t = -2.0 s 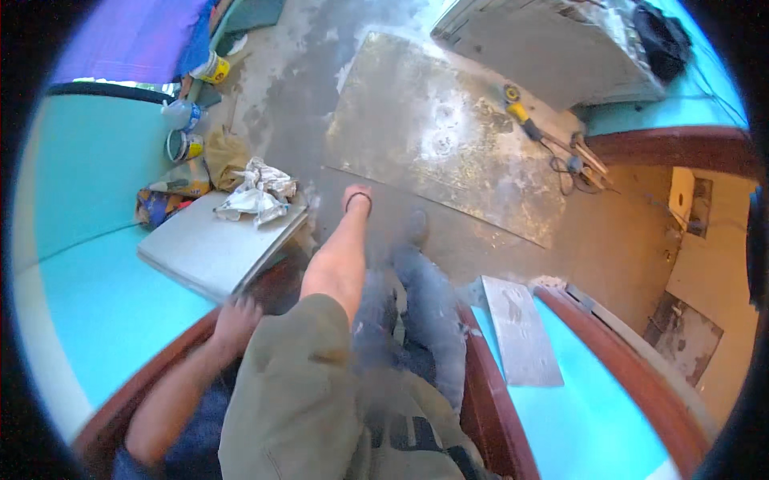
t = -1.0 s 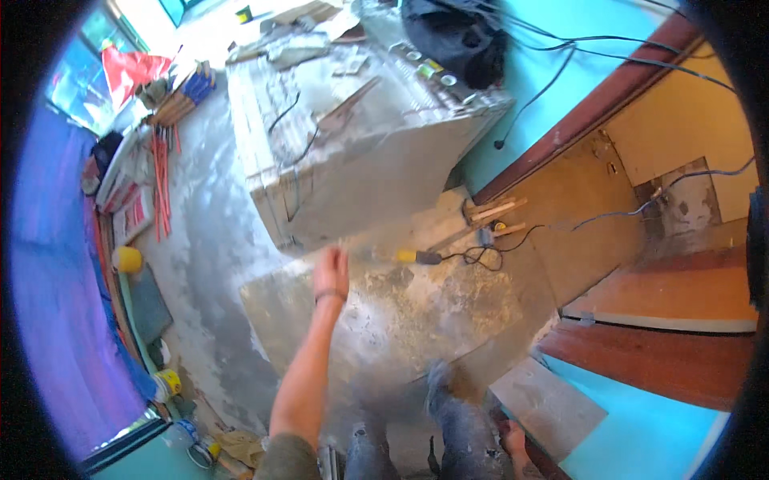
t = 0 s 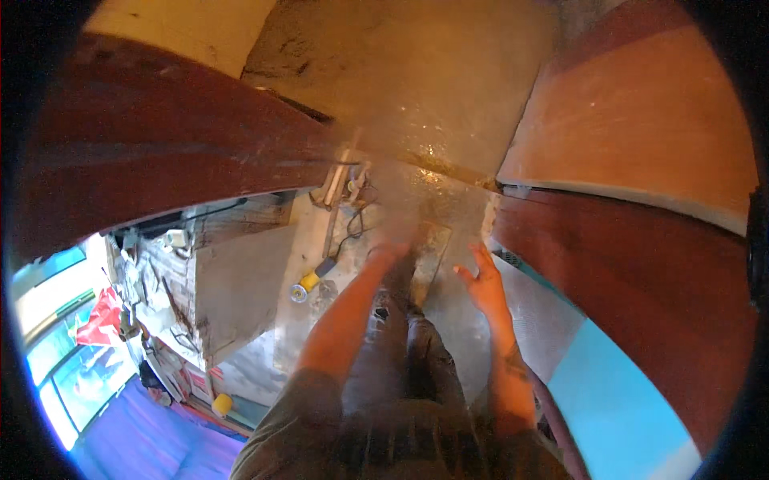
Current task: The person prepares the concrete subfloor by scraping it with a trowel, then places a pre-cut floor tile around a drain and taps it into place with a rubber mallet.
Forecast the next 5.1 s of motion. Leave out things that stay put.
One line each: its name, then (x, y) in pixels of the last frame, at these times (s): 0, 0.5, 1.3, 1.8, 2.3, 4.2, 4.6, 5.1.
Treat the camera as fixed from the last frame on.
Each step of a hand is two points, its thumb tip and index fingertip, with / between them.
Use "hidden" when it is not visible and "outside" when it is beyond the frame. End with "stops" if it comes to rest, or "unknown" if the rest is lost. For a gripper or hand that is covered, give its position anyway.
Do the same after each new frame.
rubber mallet with wooden handle: hidden (364, 184) (397, 74) outside outside outside stops
left hand: (406, 230)/(392, 218) (363, 190)/(356, 185) (393, 76)/(393, 72) outside (364, 3)/(355, 14) outside stops
right hand: (460, 268)/(472, 245) (483, 226)/(488, 222) (469, 44)/(468, 47) outside outside outside stops

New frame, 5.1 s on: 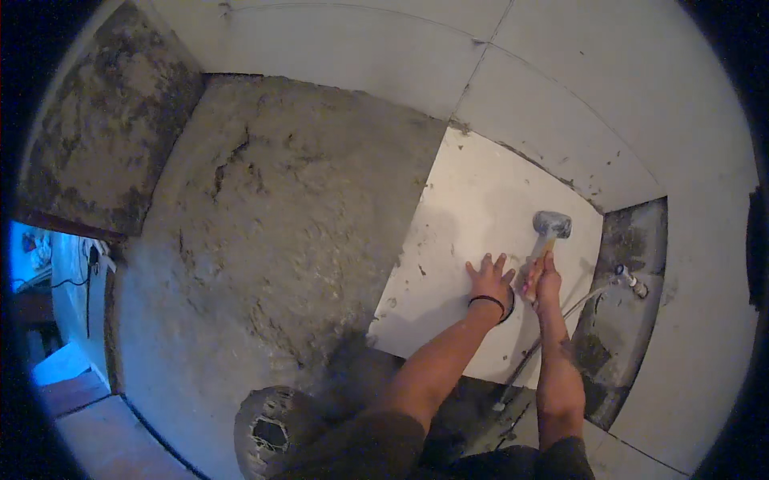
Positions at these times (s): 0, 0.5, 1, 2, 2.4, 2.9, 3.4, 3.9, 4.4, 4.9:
rubber mallet with wooden handle: (548, 240) (560, 247) (555, 252) (493, 361) (495, 362) (509, 355) (535, 329) (537, 321) (551, 311) (570, 276)
left hand: (507, 289)/(510, 273) (491, 281)/(498, 264) (484, 273)/(487, 264) (402, 357)/(439, 319) (405, 356)/(438, 320) (429, 365)/(469, 342) (427, 363)/(467, 342) (425, 362)/(465, 342) (470, 330)/(497, 304) unknown
right hand: (552, 254)/(536, 263) (562, 259)/(543, 264) (562, 263)/(546, 279) (473, 386)/(471, 390) (483, 391)/(484, 391) (498, 377)/(494, 380) (519, 353)/(513, 358) (526, 344)/(512, 349) (536, 327)/(529, 327) (560, 296)/(555, 299)

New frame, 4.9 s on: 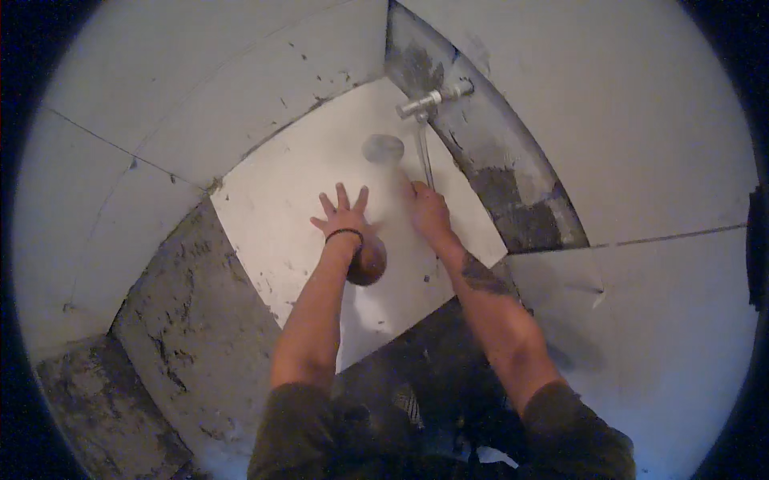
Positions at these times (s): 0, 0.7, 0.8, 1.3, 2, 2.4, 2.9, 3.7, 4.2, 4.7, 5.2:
rubber mallet with wooden handle: (393, 163) (377, 167) (374, 172) (409, 188) (447, 274) (466, 247) (451, 185) (398, 115) (450, 158) (395, 200) (372, 132)
right hand: (402, 188)/(409, 191) (390, 192)/(397, 195) (380, 196)/(388, 196) (417, 210)/(421, 222) (456, 305)/(453, 311) (478, 279)/(472, 291) (467, 205)/(459, 218) (414, 125)/(415, 142) (455, 172)/(452, 189) (418, 224)/(418, 236) (377, 150)/(374, 169)

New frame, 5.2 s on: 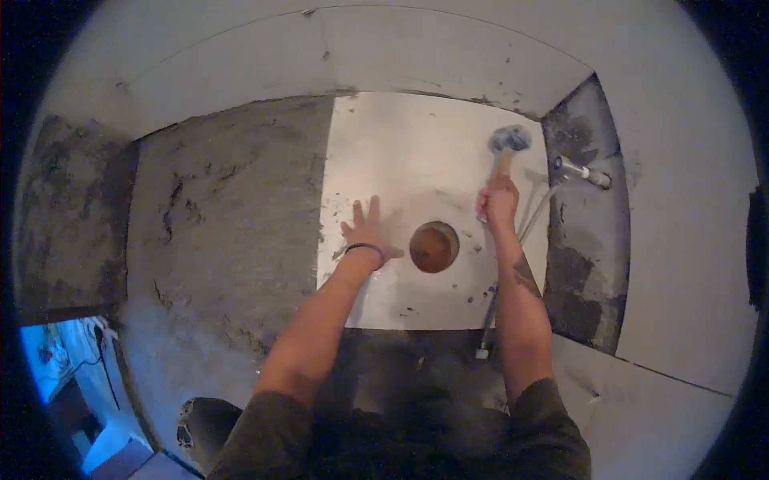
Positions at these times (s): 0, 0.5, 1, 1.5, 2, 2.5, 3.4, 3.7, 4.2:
rubber mallet with wooden handle: (506, 156) (509, 159) (529, 158) (502, 169) (489, 223) (557, 261) (543, 292) (540, 289) (500, 281)
left hand: (397, 255)/(396, 210) (428, 221)/(424, 188) unknown
right hand: (500, 172)/(486, 184) (510, 175)/(499, 187) (520, 179)/(509, 191) (506, 190)/(495, 200) (497, 239)/(484, 256) (545, 305)/(541, 308) (518, 314)/(519, 317) (529, 308)/(520, 314) (501, 305)/(492, 314)

